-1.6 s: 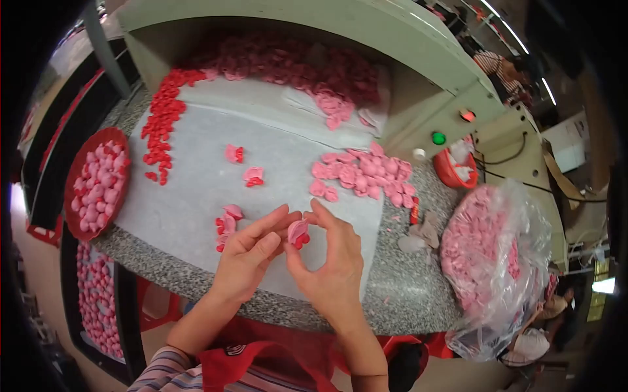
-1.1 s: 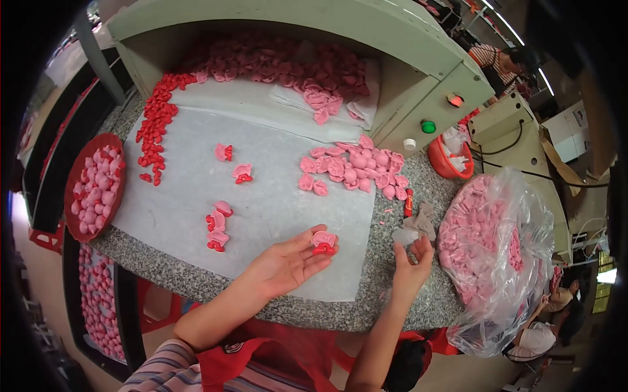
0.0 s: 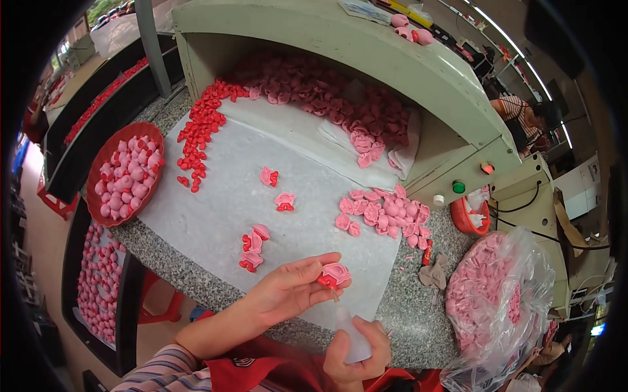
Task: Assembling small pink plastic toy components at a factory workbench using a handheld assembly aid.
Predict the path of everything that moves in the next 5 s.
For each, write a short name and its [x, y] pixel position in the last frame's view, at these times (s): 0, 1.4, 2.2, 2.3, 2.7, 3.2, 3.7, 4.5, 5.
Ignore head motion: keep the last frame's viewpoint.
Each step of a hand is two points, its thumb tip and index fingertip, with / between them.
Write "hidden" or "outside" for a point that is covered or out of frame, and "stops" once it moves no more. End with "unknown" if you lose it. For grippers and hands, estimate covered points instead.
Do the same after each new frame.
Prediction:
translucent glue squeeze bottle: [352, 338] [358, 332] [360, 334] [360, 333] [363, 334] [365, 335] [375, 334] [380, 331] [380, 332]
right hand: [338, 329]/[360, 319] [343, 322]/[358, 313] [346, 327]/[358, 318] [345, 326]/[359, 317] [346, 326]/[358, 317] [346, 324]/[361, 316] [356, 320]/[371, 314] [364, 322]/[376, 313] [361, 321]/[375, 314]

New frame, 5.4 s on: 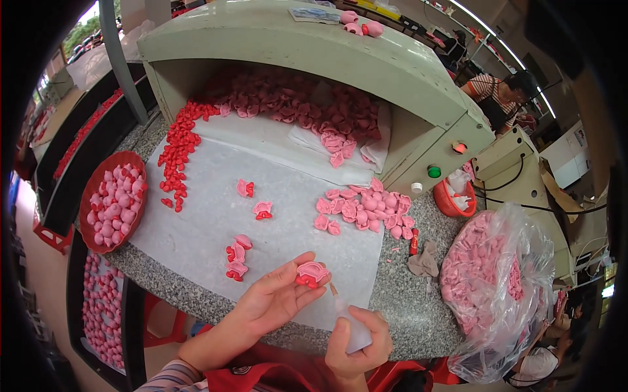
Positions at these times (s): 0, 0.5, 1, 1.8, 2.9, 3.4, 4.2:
pink toy body half with red feet: [311, 273] [310, 270] [311, 270] [317, 270] [324, 263] [314, 258] [320, 268]
translucent glue squeeze bottle: [353, 329] [344, 327] [342, 330] [344, 336] [366, 329] [358, 324] [351, 330]
left hand: [290, 264]/[310, 253] [289, 261]/[309, 251] [290, 260]/[311, 251] [295, 259]/[316, 252] [308, 249]/[324, 246] [301, 246]/[317, 245] [302, 258]/[321, 253]
right hand: [342, 320]/[354, 310] [330, 315]/[345, 307] [331, 319]/[342, 309] [333, 326]/[343, 315] [358, 319]/[375, 309] [351, 313]/[365, 303] [340, 324]/[354, 312]

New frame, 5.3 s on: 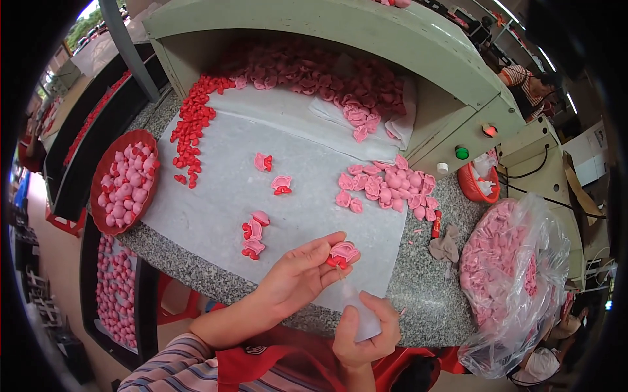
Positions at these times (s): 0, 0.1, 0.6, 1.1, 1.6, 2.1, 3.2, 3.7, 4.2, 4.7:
pink toy body half with red feet: [343, 254] [345, 255] hidden hidden hidden [337, 251] [320, 245] [306, 233] [296, 229] [324, 251]
translucent glue squeeze bottle: [362, 318] [363, 319] [367, 318] [367, 319] [368, 318] [426, 276] [437, 265] stops
pink plastic shell half: [355, 206] [355, 206] [355, 206] [355, 206] [355, 206] [355, 206] [355, 206] [355, 206] [345, 199] [368, 259]
right hand: [348, 308]/[366, 295] [349, 307]/[367, 295] [351, 305]/[369, 296] [354, 308]/[370, 297] [355, 307]/[370, 295] [422, 277]/[429, 268] unknown

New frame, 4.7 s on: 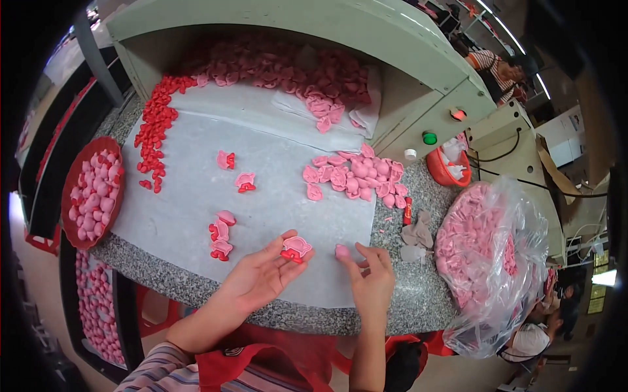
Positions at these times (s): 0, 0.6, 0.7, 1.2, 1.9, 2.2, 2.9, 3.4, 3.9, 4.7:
pink toy body half with red feet: [295, 248] [312, 261] [314, 263] [315, 271] [319, 279] [320, 281] [320, 286] [321, 289] stops
pink plastic shell half: [341, 252] [328, 272] [325, 272] [317, 280] [321, 286] [322, 288] [323, 292] [324, 293] stops
left hand: [278, 239]/[294, 232] [292, 254]/[311, 246] [294, 257]/[311, 247] [300, 276]/[314, 257] [305, 285]/[321, 266] [306, 287]/[322, 268] [314, 299]/[322, 270] [317, 302]/[324, 279] [315, 301]/[325, 282] [322, 306]/[328, 289]
right hand: [344, 260]/[355, 246] [328, 284]/[337, 262] [325, 284]/[336, 263] [320, 289]/[331, 271] [323, 293]/[334, 277] [325, 293]/[334, 280] [327, 296]/[334, 286] [329, 298]/[336, 290] [324, 299]/[334, 291] [328, 302]/[339, 291]

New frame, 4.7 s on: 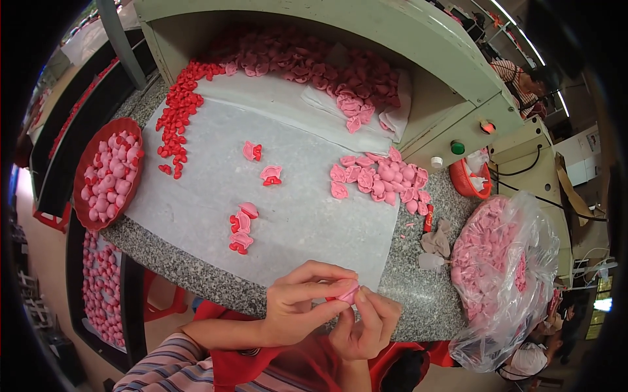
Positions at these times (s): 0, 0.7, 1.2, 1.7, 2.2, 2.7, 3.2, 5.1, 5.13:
pink toy body half with red feet: [344, 289] [348, 287] [352, 283] [352, 287] [351, 284] [351, 282] [355, 282] [347, 303] [347, 302]
pink plastic shell half: [348, 295] [353, 294] [355, 288] [356, 293] [355, 288] [356, 287] [359, 287] [350, 307] [350, 307]
left hand: [340, 306]/[350, 288] [340, 300]/[355, 284] [338, 290]/[351, 266] [338, 296]/[352, 279] [337, 294]/[348, 273] [337, 294]/[348, 276] [341, 289]/[354, 271] [338, 320]/[354, 291] [339, 319]/[354, 290]
right hand: [347, 302]/[360, 291] [353, 298]/[365, 286] [349, 296]/[365, 279] [350, 299]/[366, 281] [345, 299]/[367, 281] [347, 297]/[366, 279] [350, 296]/[370, 280] [334, 317]/[358, 301] [334, 317]/[358, 302]

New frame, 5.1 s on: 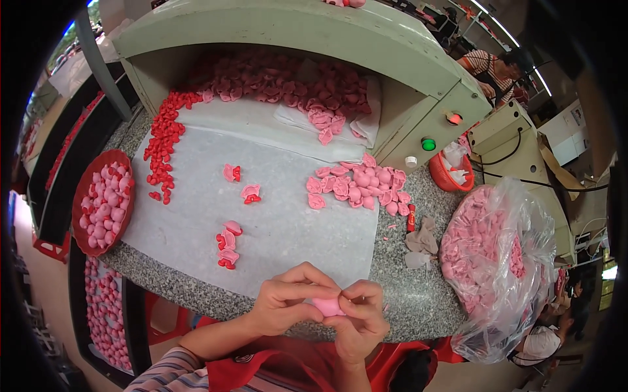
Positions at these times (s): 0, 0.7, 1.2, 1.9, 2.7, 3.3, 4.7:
pink toy body half with red feet: [328, 305] [338, 287] [334, 281] [328, 283] [332, 276] [338, 288] [319, 288]
pink plastic shell half: [331, 309] [343, 288] [340, 282] [328, 289] [333, 281] [340, 293] [324, 291]
grey-brown rag: [422, 238] [422, 238] [422, 238] [422, 238] [422, 238] [452, 273] [392, 233]
left hand: [321, 321]/[333, 293] [346, 304]/[343, 266] [339, 292]/[342, 269] [331, 300]/[334, 267] [329, 280]/[339, 269] [332, 293]/[349, 283] [316, 300]/[329, 278]
right hand: [318, 320]/[338, 303] [352, 292]/[352, 284] [349, 289]/[353, 278] [318, 314]/[335, 239] [361, 291]/[378, 267] [453, 286]/[452, 286] [321, 298]/[329, 289]

